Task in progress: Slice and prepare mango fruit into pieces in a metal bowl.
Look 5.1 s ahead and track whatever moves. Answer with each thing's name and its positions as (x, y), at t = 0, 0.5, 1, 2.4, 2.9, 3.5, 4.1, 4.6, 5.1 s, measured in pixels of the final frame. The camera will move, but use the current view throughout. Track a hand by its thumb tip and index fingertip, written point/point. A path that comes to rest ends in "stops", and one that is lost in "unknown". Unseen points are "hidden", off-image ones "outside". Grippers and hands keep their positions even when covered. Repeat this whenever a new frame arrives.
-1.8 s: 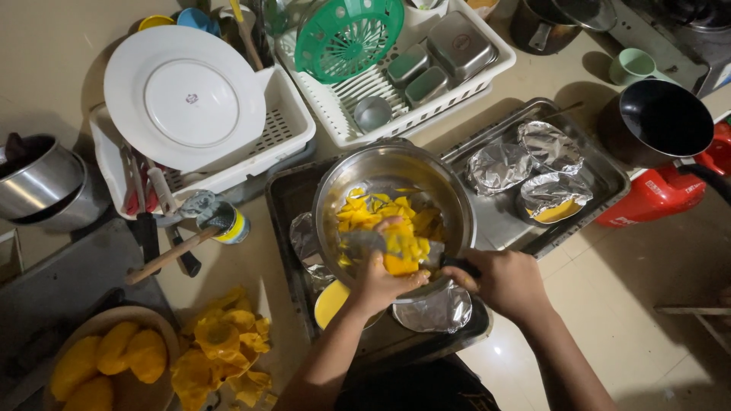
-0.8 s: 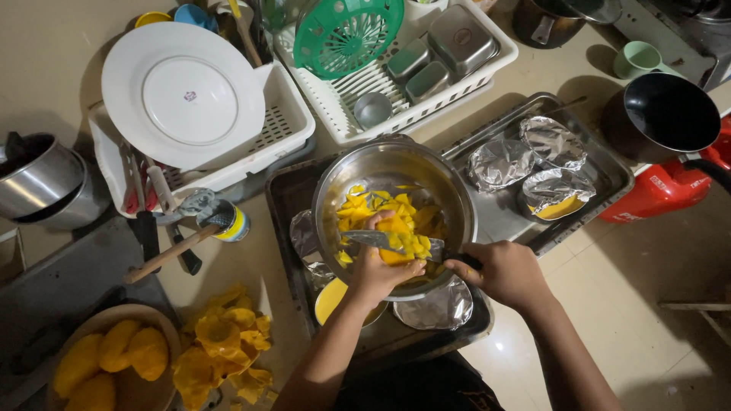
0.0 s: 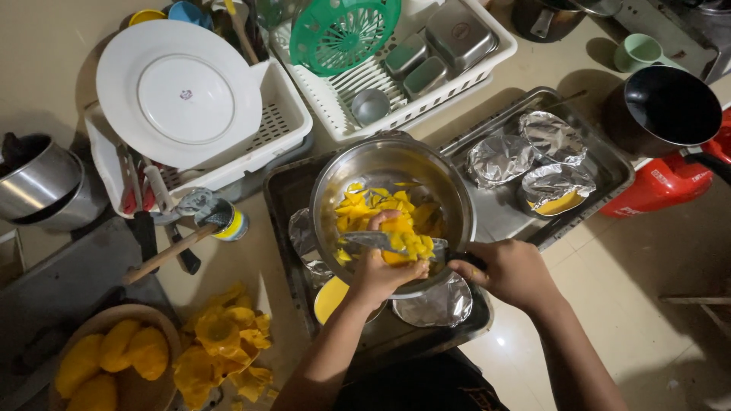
black-handled kitchen knife: (418, 247) (418, 248) (417, 256) (424, 222) (443, 232) (456, 227) (412, 264) (407, 256) (405, 252)
peeled yellow mango: (399, 240) (398, 239) (399, 236) (423, 270) (400, 246) (383, 224) (379, 226) stops
left hand: (423, 265)/(401, 215) (421, 263)/(400, 216) (422, 271)/(399, 215) (426, 289)/(442, 224) (401, 268)/(409, 199) (361, 206)/(383, 192) (361, 208)/(381, 195) (362, 212)/(384, 193) (365, 215)/(377, 200)
right hand: (452, 268)/(466, 258) (448, 268)/(465, 259) (451, 274)/(466, 268) (443, 247)/(465, 243) (459, 258)/(488, 262) (485, 260)/(499, 265) (446, 289)/(455, 284) (437, 283)/(461, 280) (432, 277)/(464, 277)

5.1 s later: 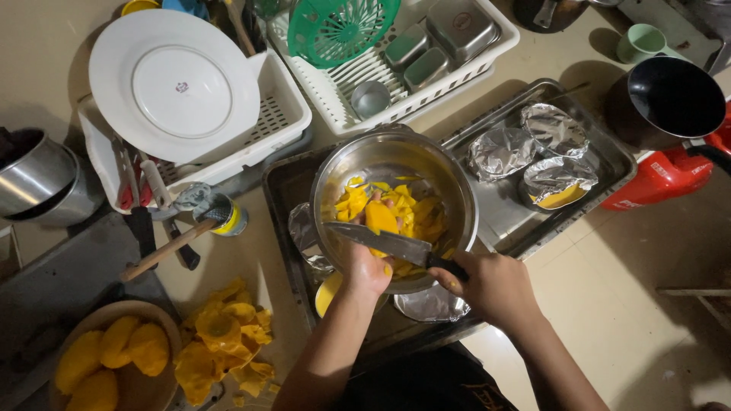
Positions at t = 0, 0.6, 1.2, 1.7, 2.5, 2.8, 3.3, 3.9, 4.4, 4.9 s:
black-handled kitchen knife: (404, 248) (398, 242) (394, 234) (408, 218) (409, 245) (404, 244) (411, 220) (416, 223) (422, 197) (412, 184)
peeled yellow mango: (382, 226) (386, 229) (388, 243) (399, 246) (391, 236) (394, 239) (400, 246) (378, 242) (393, 248) (393, 241)
left hand: (364, 211)/(376, 196) (368, 214)/(384, 196) (370, 218)/(393, 199) (381, 228)/(403, 225) (409, 250)/(395, 215) (412, 255)/(406, 226) (413, 257)/(410, 246) (356, 226)/(357, 220) (365, 231)/(382, 206) (383, 227)/(398, 205)
right hand: (432, 274)/(465, 274) (426, 270)/(444, 263) (419, 260)/(438, 259) (430, 243)/(444, 245) (436, 268)/(443, 265) (431, 269)/(443, 263) (433, 250)/(442, 250) (405, 250)/(400, 247) (416, 225)/(404, 230) (415, 228)/(423, 193)

